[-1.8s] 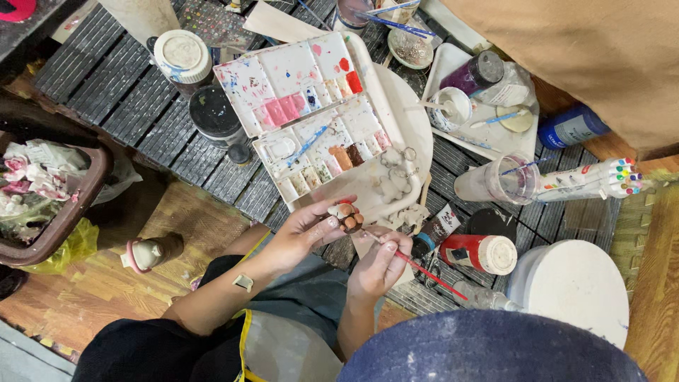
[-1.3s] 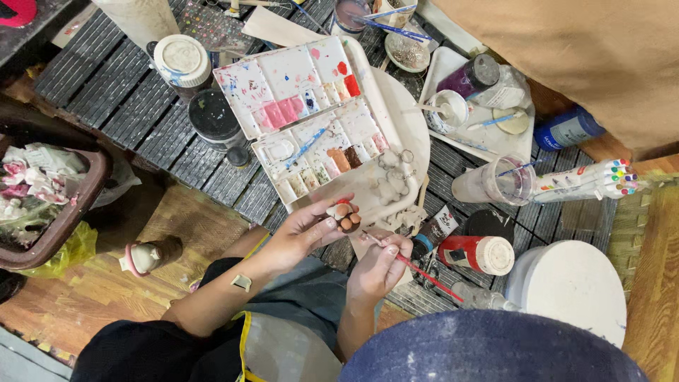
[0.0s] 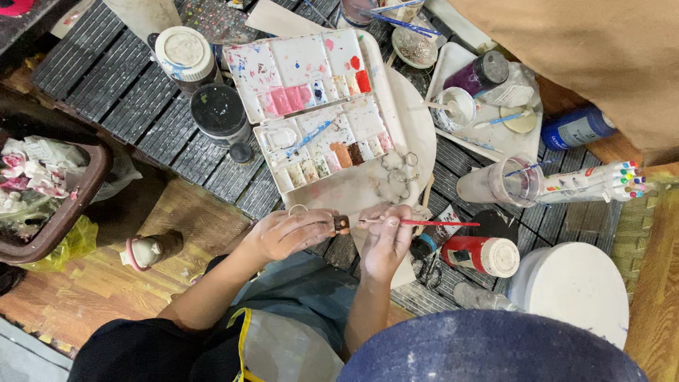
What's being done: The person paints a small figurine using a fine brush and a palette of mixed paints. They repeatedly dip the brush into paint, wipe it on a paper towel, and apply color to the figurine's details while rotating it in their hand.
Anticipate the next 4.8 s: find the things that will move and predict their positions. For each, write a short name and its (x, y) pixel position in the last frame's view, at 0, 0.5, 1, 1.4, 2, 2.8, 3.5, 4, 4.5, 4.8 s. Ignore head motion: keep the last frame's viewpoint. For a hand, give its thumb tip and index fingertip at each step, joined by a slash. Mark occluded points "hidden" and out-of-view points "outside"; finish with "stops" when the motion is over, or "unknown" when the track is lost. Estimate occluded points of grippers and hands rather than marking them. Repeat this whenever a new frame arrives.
small painted clay figurine: (339, 224) (335, 221) (326, 216) (326, 214) (335, 230) (341, 229) stops
fine red paintbrush: (419, 223) (430, 209) (399, 164) (427, 193) (415, 226) (421, 235) (423, 236) (424, 235) (423, 241) (423, 243)
left hand: (327, 232)/(329, 222) (321, 229)/(321, 220) (313, 226)/(311, 215) (314, 225)/(310, 211) (326, 236)/(326, 217) (328, 230)/(330, 218) stops
right hand: (394, 215)/(387, 213) (388, 183)/(390, 179) (364, 154)/(370, 159) (379, 169)/(380, 169) (384, 223)/(375, 223) (382, 229)/(373, 226) (382, 228)/(377, 224) (383, 225)/(377, 223) (386, 233)/(375, 228) (384, 232)/(374, 226)

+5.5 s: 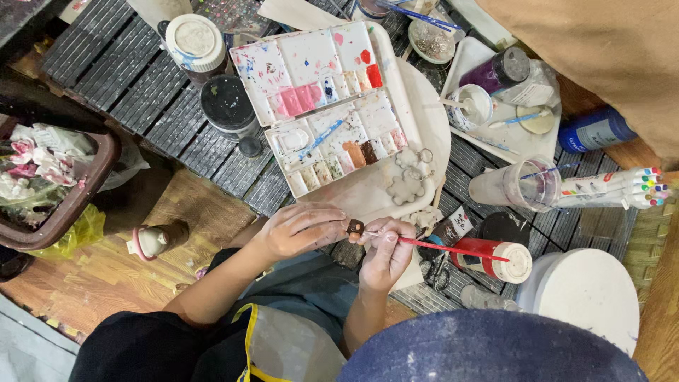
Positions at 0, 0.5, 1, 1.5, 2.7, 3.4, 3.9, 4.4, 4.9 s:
right hand: (392, 235)/(385, 227) (395, 233)/(387, 227) (396, 232)/(388, 226) (396, 231)/(388, 225) (396, 231)/(389, 226) (395, 232)/(386, 228) (394, 234)/(386, 227) (395, 232)/(387, 226) (408, 229)/(400, 223)

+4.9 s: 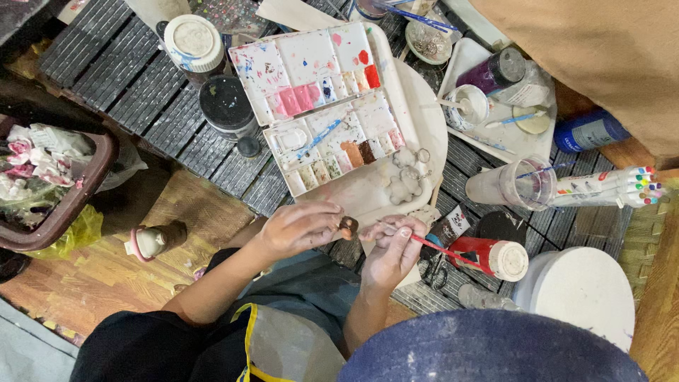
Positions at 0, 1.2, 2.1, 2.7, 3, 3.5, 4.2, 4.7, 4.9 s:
small painted clay figurine: (347, 227) (327, 212) (322, 204) (337, 222) stops
fine red paintbrush: (431, 245) (437, 193) (436, 205) (427, 212) (429, 208) (430, 207) (430, 207) (430, 212) (432, 214)
left hand: (339, 234)/(340, 220) (310, 208)/(335, 209) (305, 199)/(330, 206) (323, 214)/(349, 223) stops
right hand: (408, 230)/(399, 224) (391, 171)/(395, 172) (402, 187)/(397, 180) (404, 213)/(391, 211) (403, 210)/(390, 207) (403, 209)/(390, 207) (399, 210)/(388, 208) (408, 214)/(393, 211) (405, 213)/(390, 212)

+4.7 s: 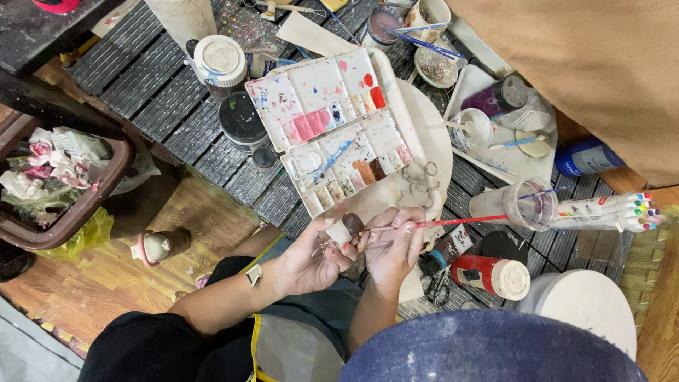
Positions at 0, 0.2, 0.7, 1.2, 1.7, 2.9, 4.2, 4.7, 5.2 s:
fine red paintbrush: (435, 224) (436, 225) (436, 227) (438, 225) (442, 229) (432, 239) (424, 259) (430, 253) (427, 253)
left hand: (332, 219)/(355, 229) (332, 218)/(354, 229) (332, 218)/(356, 232) (332, 218)/(355, 231) (328, 217)/(354, 224) (333, 239)/(337, 228) (340, 234)/(337, 229) (336, 235)/(336, 226) (345, 236)/(342, 219)
right hand: (413, 224)/(399, 221) (410, 224)/(396, 222) (408, 223)/(394, 221) (408, 223)/(393, 221) (421, 223)/(408, 219) (412, 225)/(403, 221) (392, 236)/(395, 230) (404, 236)/(403, 234) (400, 231)/(397, 227)

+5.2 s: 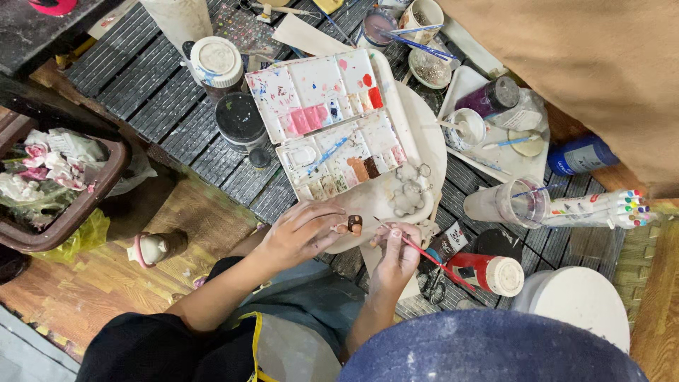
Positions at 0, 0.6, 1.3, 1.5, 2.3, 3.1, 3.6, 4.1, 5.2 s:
small painted clay figurine: (351, 225) (345, 224) (345, 223) (345, 223) (351, 225) (327, 214) (303, 175) (307, 162) (283, 150)
fine red paintbrush: (423, 253) (424, 253) (425, 254) (426, 258) (419, 253) (496, 253) (494, 101) (440, 42) (429, 18)
left hand: (343, 235)/(339, 219) (340, 239)/(336, 211) (339, 237)/(331, 210) (338, 236)/(335, 218) (337, 235)/(334, 229) (324, 226)/(311, 202) (302, 187)/(277, 159) (304, 172)/(285, 157) (283, 162)/(260, 138)
right hand: (397, 231)/(394, 228) (405, 233)/(396, 227) (403, 233)/(400, 226) (401, 234)/(400, 227) (395, 235)/(395, 229) (493, 234)/(484, 219) (491, 89)/(480, 91) (444, 33)/(437, 37) (425, 10)/(432, 17)

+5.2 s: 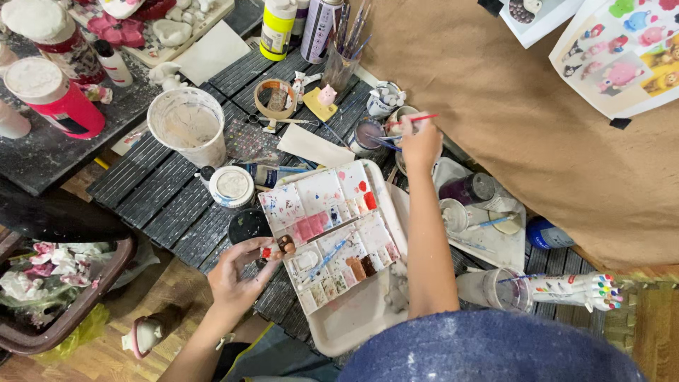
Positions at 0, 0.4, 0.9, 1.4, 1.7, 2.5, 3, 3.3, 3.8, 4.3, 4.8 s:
small painted clay figurine: (278, 249) (284, 254) (284, 256) (284, 258) (283, 259) (279, 260) (279, 259) (275, 261) (274, 256) (272, 258) (319, 291)
fine red paintbrush: (406, 122) (408, 125) (392, 127) (395, 127) (399, 123) (402, 122) (398, 123) (384, 133) (400, 117) (401, 127) (510, 238)
left hand: (278, 260)/(257, 241) (282, 266)/(260, 246) (282, 268)/(260, 248) (281, 270)/(262, 249) (281, 272)/(260, 250) (278, 273)/(256, 252) (279, 271)/(256, 251) (274, 273)/(252, 252) (274, 268)/(251, 245) (272, 271)/(250, 248) (315, 301)/(298, 278)
right hand: (403, 116)/(409, 121) (405, 122)/(409, 122) (387, 128)/(391, 126) (386, 127)/(391, 128) (392, 122)/(397, 123) (397, 121)/(404, 123) (392, 123)/(394, 122) (380, 127)/(380, 130) (399, 113)/(394, 117) (396, 121)/(391, 122) (522, 251)/(515, 247)

